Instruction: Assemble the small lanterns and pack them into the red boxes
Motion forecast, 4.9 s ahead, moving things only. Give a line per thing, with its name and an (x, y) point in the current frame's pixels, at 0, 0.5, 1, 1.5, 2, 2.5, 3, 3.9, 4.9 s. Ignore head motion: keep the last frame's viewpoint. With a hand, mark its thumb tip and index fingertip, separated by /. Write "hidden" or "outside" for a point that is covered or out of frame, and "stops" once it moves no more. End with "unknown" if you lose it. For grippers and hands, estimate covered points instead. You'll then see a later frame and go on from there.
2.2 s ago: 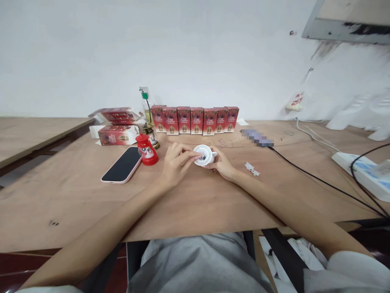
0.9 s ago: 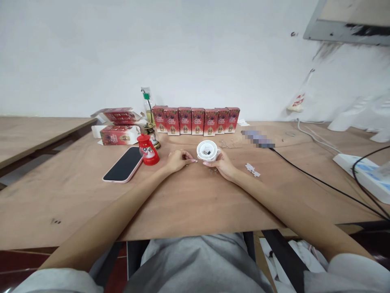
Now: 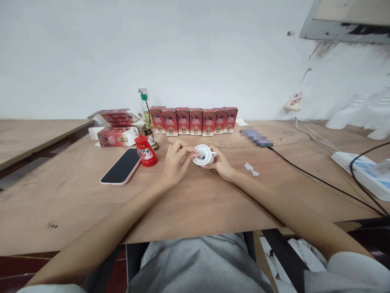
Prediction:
white mini lantern: (204, 155) (205, 156) (203, 156) (203, 157) (205, 153) (258, 124) (238, 129) (210, 149) (206, 155)
white plastic battery cover: hidden hidden hidden hidden hidden hidden (243, 181) (215, 174) (191, 152)
left hand: (196, 154)/(197, 153) (199, 154)/(199, 154) (201, 156)/(199, 155) (197, 159)/(200, 156) (200, 164)/(202, 151) (246, 177)/(247, 172) (243, 173)/(238, 169) (214, 176)/(210, 180) (192, 149)/(194, 149)
right hand: (200, 167)/(203, 153) (201, 168)/(204, 153) (201, 168)/(204, 153) (202, 168)/(204, 153) (202, 165)/(206, 151) (247, 130)/(254, 123) (231, 137)/(237, 128) (207, 162)/(211, 149) (203, 166)/(207, 152)

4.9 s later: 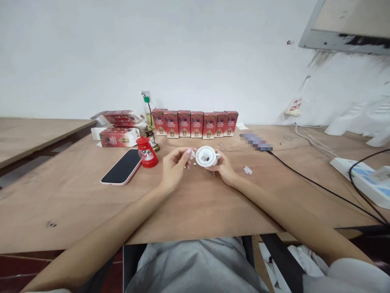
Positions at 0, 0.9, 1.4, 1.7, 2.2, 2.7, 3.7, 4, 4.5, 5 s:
white mini lantern: (207, 157) (205, 159) (206, 159) (206, 159) (205, 161) (204, 163) (203, 164) (204, 165) (204, 169) (203, 166)
white plastic battery cover: (192, 154) (194, 154) (200, 161) (200, 159) (201, 162) (201, 164) (200, 164) (201, 165) (202, 170) (200, 166)
left hand: (193, 151)/(194, 152) (198, 154)/(193, 151) (203, 162)/(201, 158) (201, 159)/(200, 154) (198, 160)/(202, 157) (198, 160)/(202, 159) (197, 160)/(203, 162) (201, 163)/(203, 161) (207, 169)/(207, 162) (207, 169)/(208, 157)

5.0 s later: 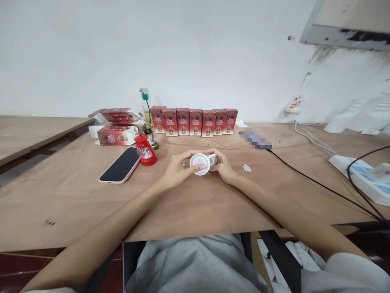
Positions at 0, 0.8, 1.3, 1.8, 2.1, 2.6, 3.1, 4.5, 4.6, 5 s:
white mini lantern: (202, 164) (191, 147) (188, 145) (185, 147) (183, 149) (190, 152) (196, 160) (195, 160) (195, 161) (197, 163)
white plastic battery cover: (199, 164) hidden hidden hidden hidden (191, 151) (200, 160) (199, 161) (200, 162) (202, 164)
small plastic pull tab: hidden (213, 155) (212, 155) (211, 154) (211, 155) (211, 150) (203, 164) (201, 169) stops
left hand: (205, 167)/(206, 155) (178, 137)/(182, 141) (176, 136)/(178, 139) (174, 142)/(179, 142) (172, 141)/(178, 144) (194, 157)/(188, 144) (200, 163)/(199, 149) (198, 161)/(201, 148) (198, 161)/(201, 148) (201, 164)/(201, 150)
right hand: (205, 168)/(207, 157) (223, 149)/(221, 145) (211, 157)/(213, 155) (210, 154)/(212, 153) (209, 153)/(213, 155) (212, 149)/(215, 151) (205, 162)/(204, 163) (204, 167)/(203, 168) stops

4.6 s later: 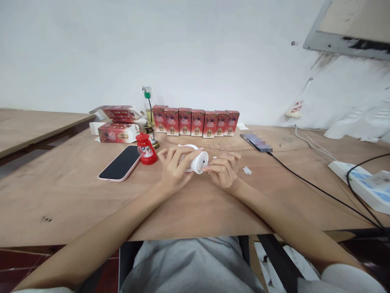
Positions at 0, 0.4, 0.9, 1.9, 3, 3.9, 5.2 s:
white mini lantern: (196, 161) (198, 163) (198, 163) (194, 157) (191, 153) (191, 153) (185, 151)
small plastic pull tab: (203, 169) (204, 168) (204, 170) (216, 157) stops
left hand: (199, 162)/(203, 149) (202, 164)/(203, 151) (202, 165)/(203, 151) (197, 161)/(195, 146) (197, 160)/(202, 146) (197, 160)/(203, 147) (184, 143)/(178, 144)
right hand: (205, 167)/(204, 168) (207, 167)/(205, 169) (206, 169)/(204, 170) (221, 146)/(223, 147) (228, 149)/(230, 150) (228, 149)/(231, 150) (219, 144)/(219, 146)

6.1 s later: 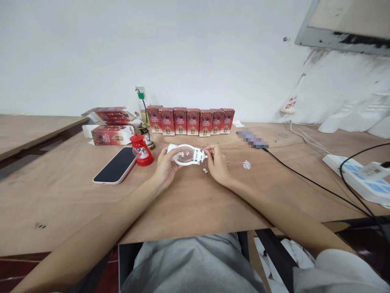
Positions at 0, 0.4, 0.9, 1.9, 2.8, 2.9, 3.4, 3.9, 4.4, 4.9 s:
white mini lantern: (186, 155) (185, 154) (186, 155) (187, 152) (196, 156) (198, 157) (206, 151) (199, 150) (200, 144) (200, 144)
red cardboard lantern box: (110, 135) (110, 135) (110, 135) (110, 135) (110, 135) (110, 135) (110, 135) (108, 135) (95, 131) (175, 148)
left hand: (183, 149)/(179, 147) (180, 147)/(182, 146) (182, 148)/(177, 148) (181, 143)/(173, 143) (197, 166)/(193, 155) (198, 168)/(195, 156) (114, 121)/(114, 109) (127, 141)/(117, 129) (113, 136)/(93, 125) (184, 155)/(181, 143)
right hand: (207, 151)/(207, 152) (207, 154)/(205, 152) (206, 154)/(204, 154) (202, 159)/(204, 155) (197, 163)/(201, 150) (196, 160)/(208, 140) (199, 154)/(210, 144) (204, 156)/(206, 144) (200, 174)/(192, 174) unknown

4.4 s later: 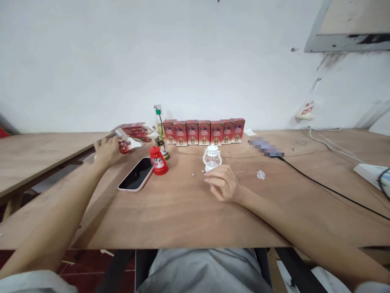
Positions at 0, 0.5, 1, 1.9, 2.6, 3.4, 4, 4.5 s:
red cardboard lantern box: (122, 144) (189, 159) (188, 166) (186, 171) (188, 176) (189, 180) (192, 181) (201, 171)
left hand: (135, 148)/(120, 139) (197, 165)/(195, 155) (197, 173)/(196, 161) (201, 178)/(203, 162) (200, 182)/(201, 170) (205, 187)/(206, 174) (206, 188)/(205, 177) (209, 201)/(207, 178)

